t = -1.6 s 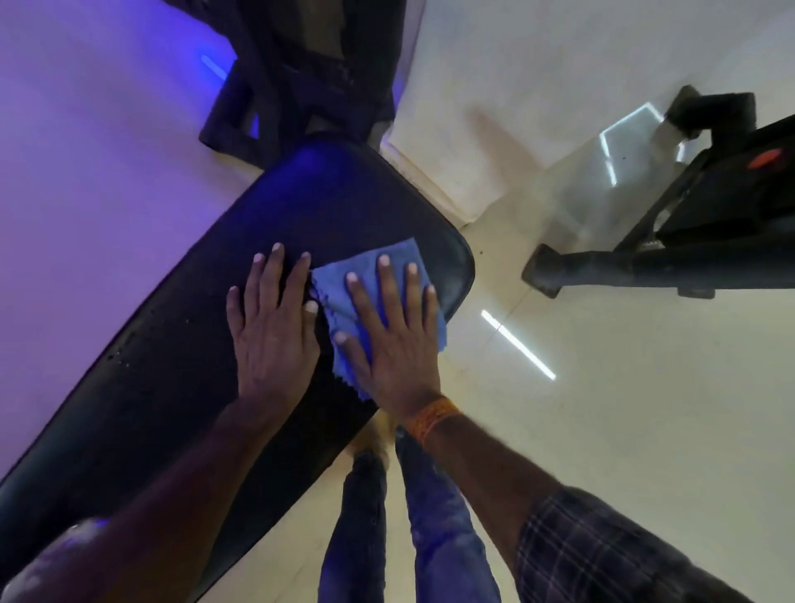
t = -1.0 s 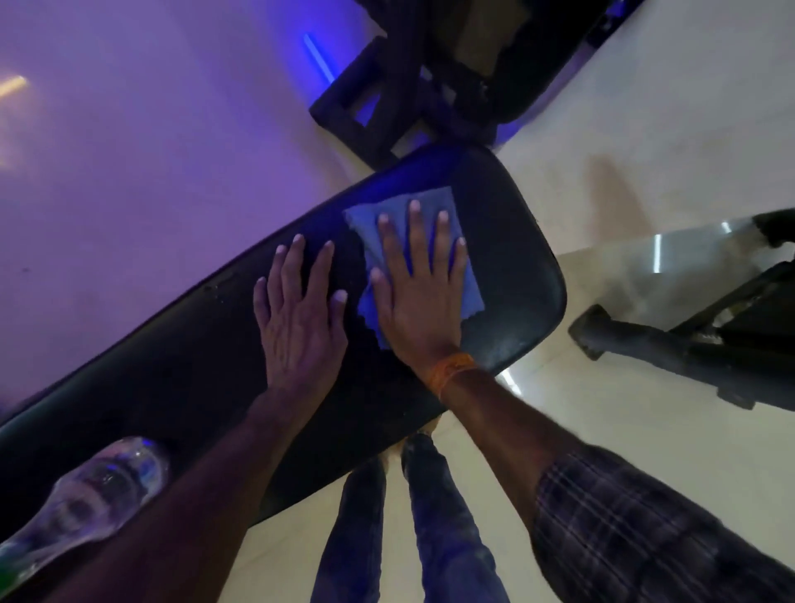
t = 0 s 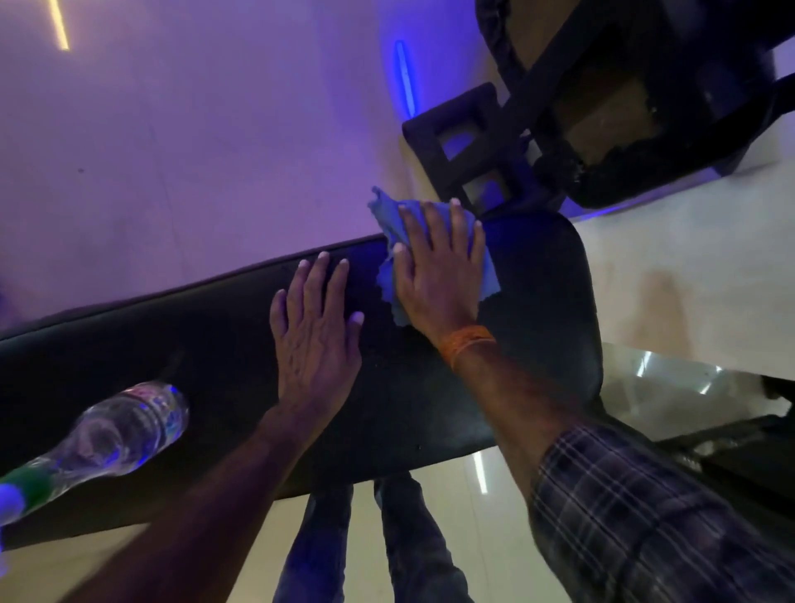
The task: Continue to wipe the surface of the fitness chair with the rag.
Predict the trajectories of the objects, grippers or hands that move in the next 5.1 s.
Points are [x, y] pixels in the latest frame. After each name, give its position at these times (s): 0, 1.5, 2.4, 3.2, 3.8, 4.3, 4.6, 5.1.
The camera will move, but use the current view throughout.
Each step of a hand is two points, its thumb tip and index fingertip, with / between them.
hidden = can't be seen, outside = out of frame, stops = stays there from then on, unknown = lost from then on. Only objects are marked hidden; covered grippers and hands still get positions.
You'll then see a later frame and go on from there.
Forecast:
blue cleaning rag: [432, 252] [528, 394] [424, 437] [369, 407] [341, 309] [330, 340] [269, 318] [288, 362]
left hand: [351, 307]/[333, 262] [453, 438]/[439, 389] [369, 456]/[348, 416] [287, 427]/[266, 381] [285, 363]/[251, 330] [284, 397]/[240, 372] [285, 406]/[229, 386] [284, 435]/[227, 419]
right hand: [408, 247]/[414, 209] [502, 405]/[526, 368] [390, 462]/[402, 417] [343, 416]/[343, 370] [308, 333]/[300, 285] [325, 371]/[290, 336] [256, 354]/[227, 311] [285, 393]/[241, 364]

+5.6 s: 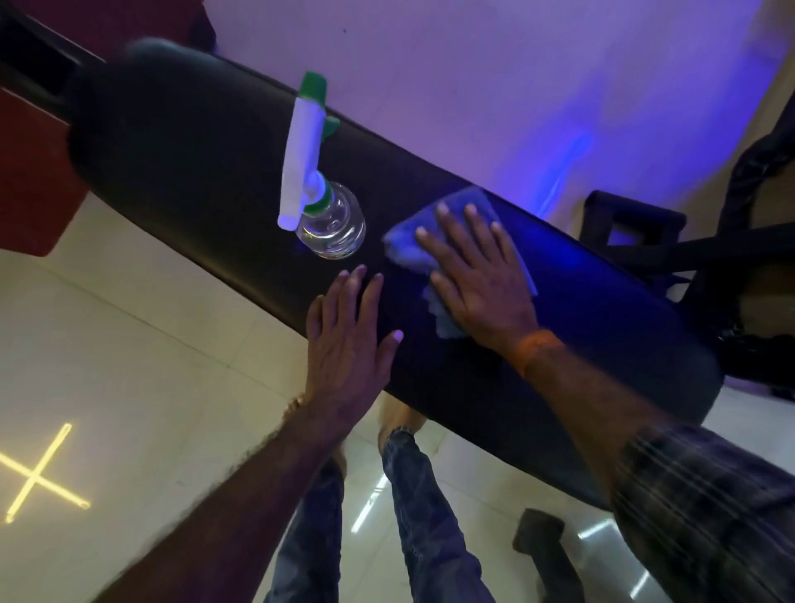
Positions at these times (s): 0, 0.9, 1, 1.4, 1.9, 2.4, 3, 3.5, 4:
blue cleaning rag: [461, 257] [418, 201] [445, 239] [429, 283] [451, 286] [389, 336] [440, 388] [422, 386] [401, 383]
left hand: [397, 330]/[371, 277] [429, 308]/[391, 254] [425, 315]/[387, 263] [389, 326]/[358, 279] [352, 338]/[346, 282] [333, 338]/[340, 293] [371, 379]/[381, 330] [366, 376]/[377, 329] [298, 326]/[315, 284]
right hand: [436, 268]/[426, 224] [402, 211]/[385, 170] [424, 263]/[408, 221] [403, 305]/[395, 260] [427, 287]/[440, 244] [353, 341]/[375, 303] [407, 386]/[446, 360] [388, 394]/[418, 363] [376, 385]/[414, 367]

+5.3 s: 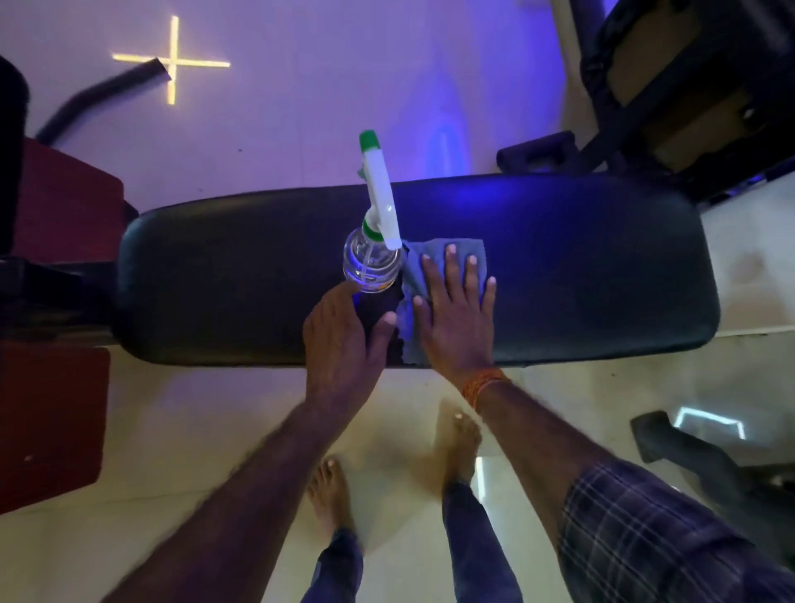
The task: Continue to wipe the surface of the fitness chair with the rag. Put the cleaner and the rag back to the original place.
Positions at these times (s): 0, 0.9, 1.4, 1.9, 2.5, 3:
blue cleaning rag: [443, 292] [559, 305] hidden hidden hidden outside
clear spray bottle with white and green nozzle: [374, 239] [466, 249] hidden hidden hidden hidden
left hand: [385, 317]/[351, 297] [494, 205]/[476, 248] unknown
right hand: [423, 297]/[432, 256] [575, 285]/[567, 300] unknown

